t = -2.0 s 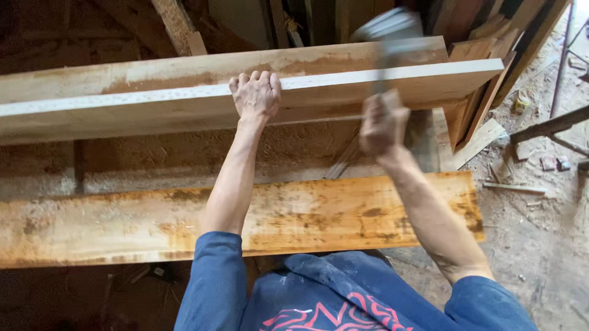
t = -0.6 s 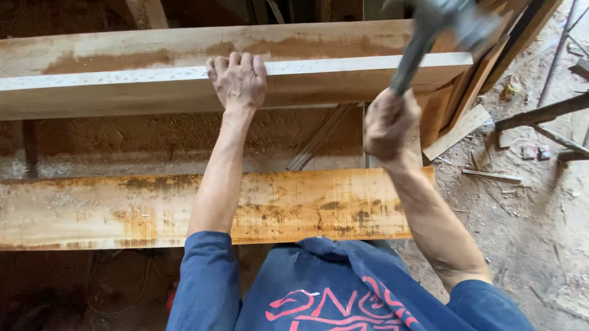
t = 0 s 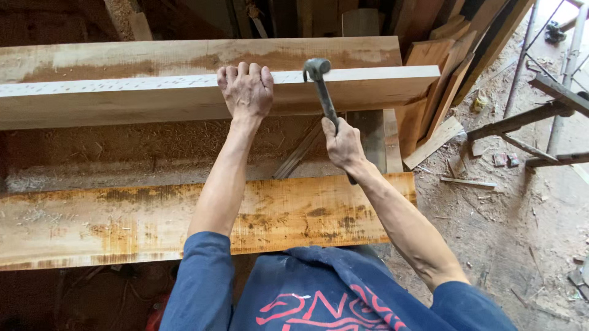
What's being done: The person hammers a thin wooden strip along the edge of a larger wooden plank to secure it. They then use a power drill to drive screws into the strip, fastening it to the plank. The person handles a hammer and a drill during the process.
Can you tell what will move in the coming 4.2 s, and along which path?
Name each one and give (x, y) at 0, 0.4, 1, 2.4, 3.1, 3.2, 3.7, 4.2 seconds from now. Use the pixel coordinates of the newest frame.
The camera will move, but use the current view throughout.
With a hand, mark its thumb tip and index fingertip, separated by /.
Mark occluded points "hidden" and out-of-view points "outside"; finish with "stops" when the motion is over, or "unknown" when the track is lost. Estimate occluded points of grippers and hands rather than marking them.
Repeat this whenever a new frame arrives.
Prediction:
claw hammer: (325, 97) (324, 93) (375, 74) (409, 83) (451, 62) (438, 80) (400, 98) (432, 95)
left hand: (266, 70)/(259, 80) (264, 70)/(257, 80) (273, 71)/(264, 78) (292, 70)/(280, 83) (310, 71)/(296, 73) (311, 72)/(296, 75) (308, 78)/(294, 82) (355, 73)/(338, 79)
right hand: (324, 118)/(330, 134) (322, 115)/(332, 131) (373, 107)/(371, 126) (391, 115)/(383, 128) (430, 106)/(416, 124) (415, 112)/(407, 131) (399, 115)/(395, 137) (436, 116)/(429, 127)

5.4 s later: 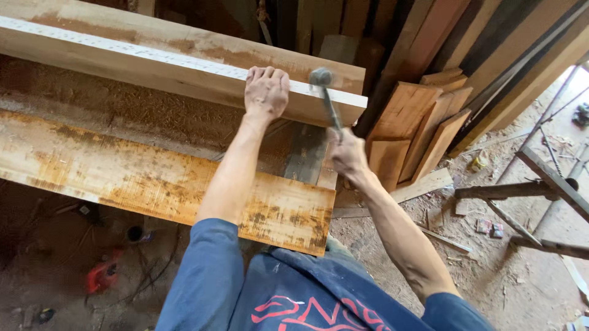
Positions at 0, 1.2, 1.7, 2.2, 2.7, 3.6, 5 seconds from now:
claw hammer: (329, 107) (340, 78) (327, 89) (326, 130) (304, 159) (261, 201) (261, 201)
left hand: (287, 77)/(282, 78) (325, 127)/(315, 133) (318, 140)/(320, 128) (308, 133)/(302, 129) (302, 182)/(301, 177) outside/(216, 313) (21, 277)/(39, 272)
right hand: (332, 130)/(336, 147) (350, 111)/(361, 100) (354, 120)/(358, 113) (354, 131)/(362, 117) (338, 167)/(346, 151) (225, 270)/(226, 260) (71, 233)/(83, 228)

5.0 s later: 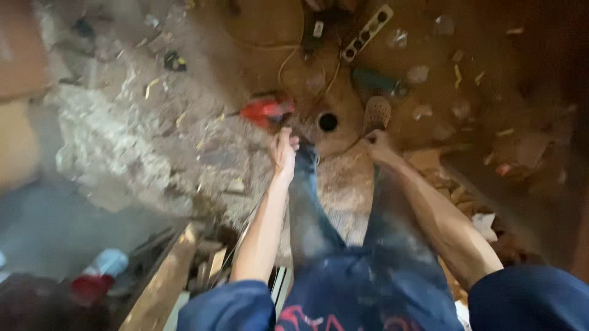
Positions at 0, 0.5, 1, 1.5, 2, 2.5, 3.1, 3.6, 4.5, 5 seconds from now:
dark gray corded power drill: (318, 29) (318, 29) (318, 29) (318, 29) (319, 34) (323, 83) outside outside outside outside
small open tin can: (327, 121) (327, 121) (301, 80) (266, 24) stops
left hand: (285, 128)/(292, 129) (332, 117)/(329, 119) (301, 91)/(302, 92) (301, 87)/(303, 87) (317, 94)/(319, 93) (294, 70)/(310, 69) outside outside outside unknown
right hand: (361, 138)/(366, 139) (333, 90)/(338, 87) (306, 77)/(310, 73) (290, 9)/(291, 1) (335, 43)/(339, 18) (325, 133)/(347, 103) outside outside outside outside

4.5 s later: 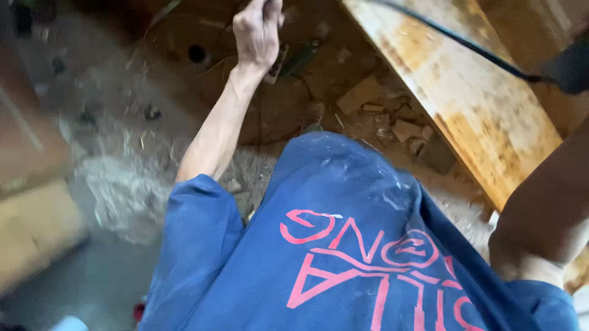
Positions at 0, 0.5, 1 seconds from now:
dark gray corded power drill: (571, 68) (545, 35) outside
left hand: (278, 3)/(284, 10) outside outside
right hand: (521, 47)/(514, 45) (517, 11)/(508, 5) outside

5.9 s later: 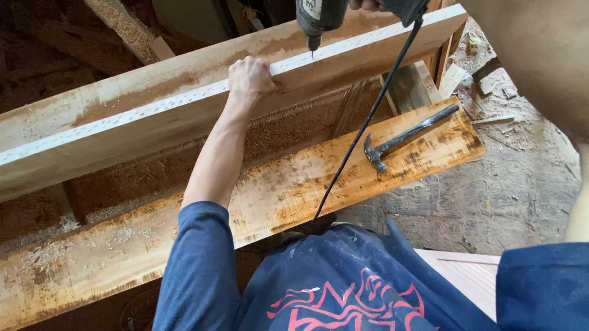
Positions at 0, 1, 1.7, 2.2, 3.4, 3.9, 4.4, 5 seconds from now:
dark gray corded power drill: hidden hidden (340, 3) (341, 5) (339, 4) (338, 8) (337, 14) (334, 17)
left hand: (277, 83)/(260, 80) (273, 81)/(266, 80) (285, 97)/(265, 84) (284, 95)/(262, 87) (277, 85)/(263, 83) (287, 95)/(260, 88) (279, 88)/(263, 83) (282, 90)/(262, 84)

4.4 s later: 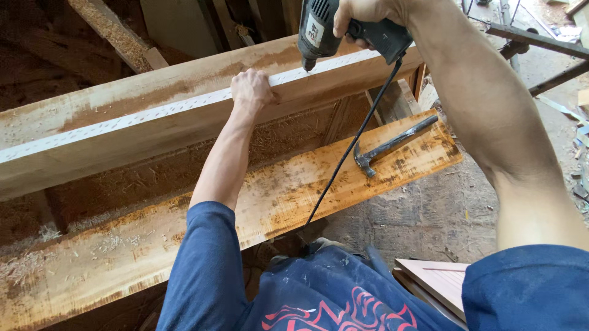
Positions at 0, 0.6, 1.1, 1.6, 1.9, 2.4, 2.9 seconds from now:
dark gray corded power drill: (331, 26) (329, 28) (326, 28) (328, 26) (331, 15) outside (161, 49)
left hand: (273, 97)/(257, 91) (276, 98)/(256, 92) (271, 94)/(257, 92) (277, 100)/(260, 89) (279, 100)/(259, 91) (265, 95)/(260, 92) (128, 119)/(124, 118)
right hand: (340, 34)/(347, 38) (339, 34)/(343, 37) (336, 35)/(340, 37) (330, 32)/(337, 33) (336, 24)/(341, 21) outside (160, 53)/(170, 48)

